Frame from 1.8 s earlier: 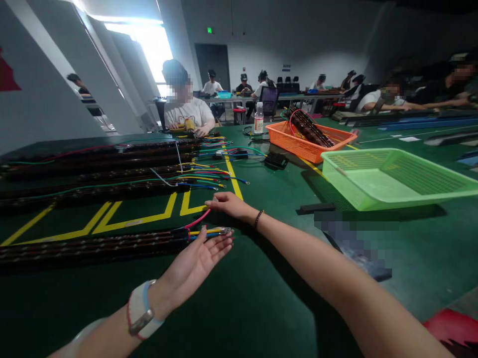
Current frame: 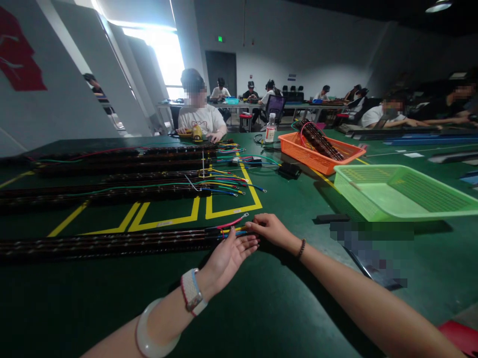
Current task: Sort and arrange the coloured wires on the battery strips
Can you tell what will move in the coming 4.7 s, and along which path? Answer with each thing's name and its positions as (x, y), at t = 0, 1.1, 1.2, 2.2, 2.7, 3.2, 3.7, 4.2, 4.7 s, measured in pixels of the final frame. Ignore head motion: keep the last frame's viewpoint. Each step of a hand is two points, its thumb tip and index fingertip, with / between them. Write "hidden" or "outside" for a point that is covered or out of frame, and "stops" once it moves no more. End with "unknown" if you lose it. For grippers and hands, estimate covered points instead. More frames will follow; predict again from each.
long black battery strip with red, yellow and blue wires: (101, 245) (30, 255) (26, 256) (19, 258) (21, 260) (24, 263) (42, 260) (26, 264) (20, 264)
left hand: (236, 227)/(251, 234) (234, 229)/(247, 239) (234, 229)/(247, 237) (246, 239)/(249, 248) (240, 229)/(261, 246) (238, 229)/(256, 235) (236, 228)/(246, 230) (236, 228)/(253, 230) (235, 228)/(253, 231)
right hand: (247, 225)/(260, 233) (250, 226)/(261, 234) (249, 232)/(258, 237) (237, 233)/(232, 217) (238, 229)/(242, 229) (240, 233)/(240, 233) (242, 237)/(237, 235) (247, 238)/(247, 229) (244, 227)/(254, 233)

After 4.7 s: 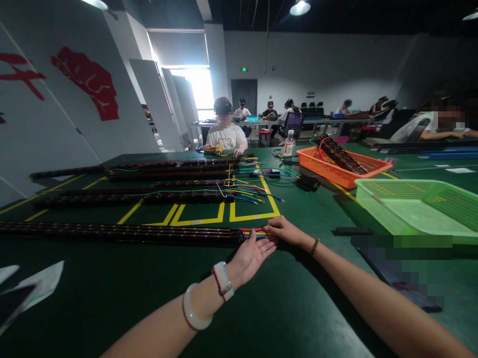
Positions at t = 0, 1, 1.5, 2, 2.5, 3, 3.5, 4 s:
long black battery strip with red, yellow and blue wires: (119, 234) (126, 231) (127, 229) (125, 226) (129, 223) (130, 226) (127, 226) (131, 225)
left hand: (256, 229)/(272, 234) (255, 228)/(269, 231) (254, 228)/(270, 237) (254, 226)/(270, 234) (254, 227)/(269, 235) (263, 234)/(271, 242) (265, 235)/(272, 241) (257, 227)/(277, 240)
right hand: (264, 229)/(273, 236) (269, 235)/(278, 240) (263, 220)/(266, 226) (266, 220)/(274, 230) (267, 231)/(273, 237) (265, 231)/(274, 228) (257, 232)/(259, 226) (259, 229)/(263, 233)

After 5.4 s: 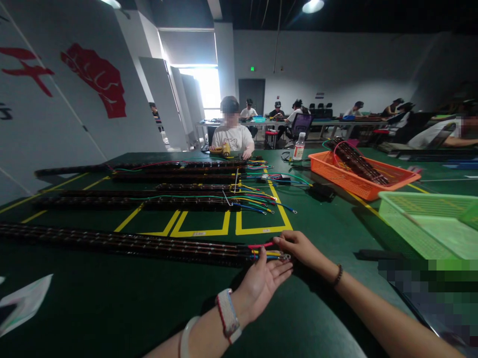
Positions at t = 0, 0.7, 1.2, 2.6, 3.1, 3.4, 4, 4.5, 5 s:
left hand: (263, 246)/(287, 258) (265, 246)/(287, 257) (266, 246)/(285, 257) (268, 249)/(282, 260) (282, 260)/(290, 275) (281, 261)/(290, 273) (280, 254)/(298, 273) (269, 247)/(278, 257) (267, 245)/(287, 255)
right hand: (274, 239)/(284, 250) (280, 235)/(288, 251) (279, 248)/(289, 259) (279, 250)/(289, 254) (276, 251)/(282, 234) (273, 252)/(270, 229) (270, 247)/(278, 248) (274, 259)/(270, 260) (280, 254)/(277, 248)

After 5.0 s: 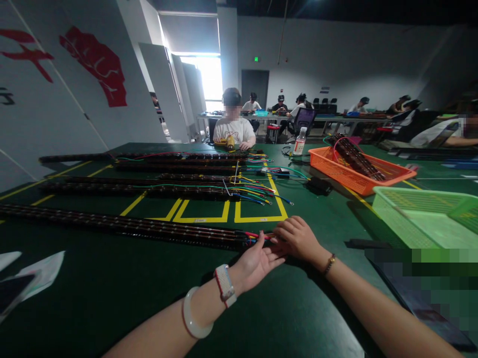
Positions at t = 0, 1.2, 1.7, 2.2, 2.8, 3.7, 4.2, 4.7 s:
long black battery strip with red, yellow and blue wires: (127, 226) (126, 224) (121, 227) (126, 225) (128, 225) (126, 224) (125, 223) (116, 224)
left hand: (263, 231)/(281, 240) (264, 231)/(279, 242) (262, 231)/(282, 247) (264, 234)/(281, 249) (266, 236)/(280, 248) (265, 234)/(279, 254) (274, 240)/(284, 255) (274, 243)/(282, 254)
right hand: (274, 239)/(272, 235) (266, 217)/(269, 225) (277, 240)/(287, 248) (273, 235)/(284, 244) (268, 221)/(274, 228) (275, 241)/(283, 248) (271, 237)/(282, 236) (267, 235)/(266, 217)

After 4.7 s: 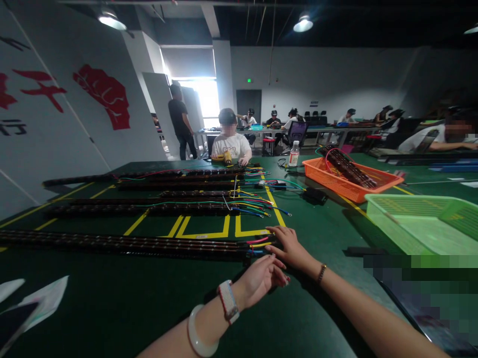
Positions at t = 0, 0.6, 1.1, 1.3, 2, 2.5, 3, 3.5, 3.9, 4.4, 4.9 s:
long black battery strip with red, yellow and blue wires: (124, 245) (122, 246) (126, 247) (128, 246) (131, 246) stops
left hand: (275, 255)/(283, 266) (278, 256)/(289, 271) (262, 243)/(275, 253) (262, 245)/(272, 255) (261, 244)/(282, 252) (263, 244)/(282, 250) (264, 244)/(282, 256) (265, 245)/(279, 253) (265, 246)/(277, 250) (266, 249)/(278, 259) (266, 249)/(275, 259)
right hand: (267, 247)/(266, 230) (260, 254)/(269, 251) (266, 254)/(270, 257) (268, 257)/(270, 258) (276, 255)/(280, 253) (271, 245)/(280, 254) (267, 226)/(271, 237) (274, 251)/(284, 257) (274, 248)/(282, 255) (270, 243)/(279, 248) (275, 262)/(287, 260)

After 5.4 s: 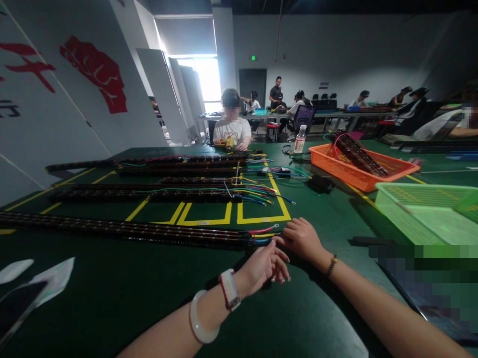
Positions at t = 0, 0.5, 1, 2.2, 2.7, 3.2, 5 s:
long black battery strip with red, yellow and blue wires: (128, 230) (120, 223) (113, 218) (103, 224) (111, 210) (130, 211) (119, 193)
left hand: (273, 237)/(287, 260) (280, 241)/(286, 271) (291, 251)/(290, 281) (116, 226)/(117, 220) (149, 203)/(142, 205) (152, 203)/(141, 203) (168, 184)/(185, 183)
right hand: (275, 238)/(289, 241) (274, 238)/(277, 219) (301, 204)/(294, 210) (246, 246)/(246, 236) (245, 212)/(248, 203) (248, 179)/(248, 178) unknown

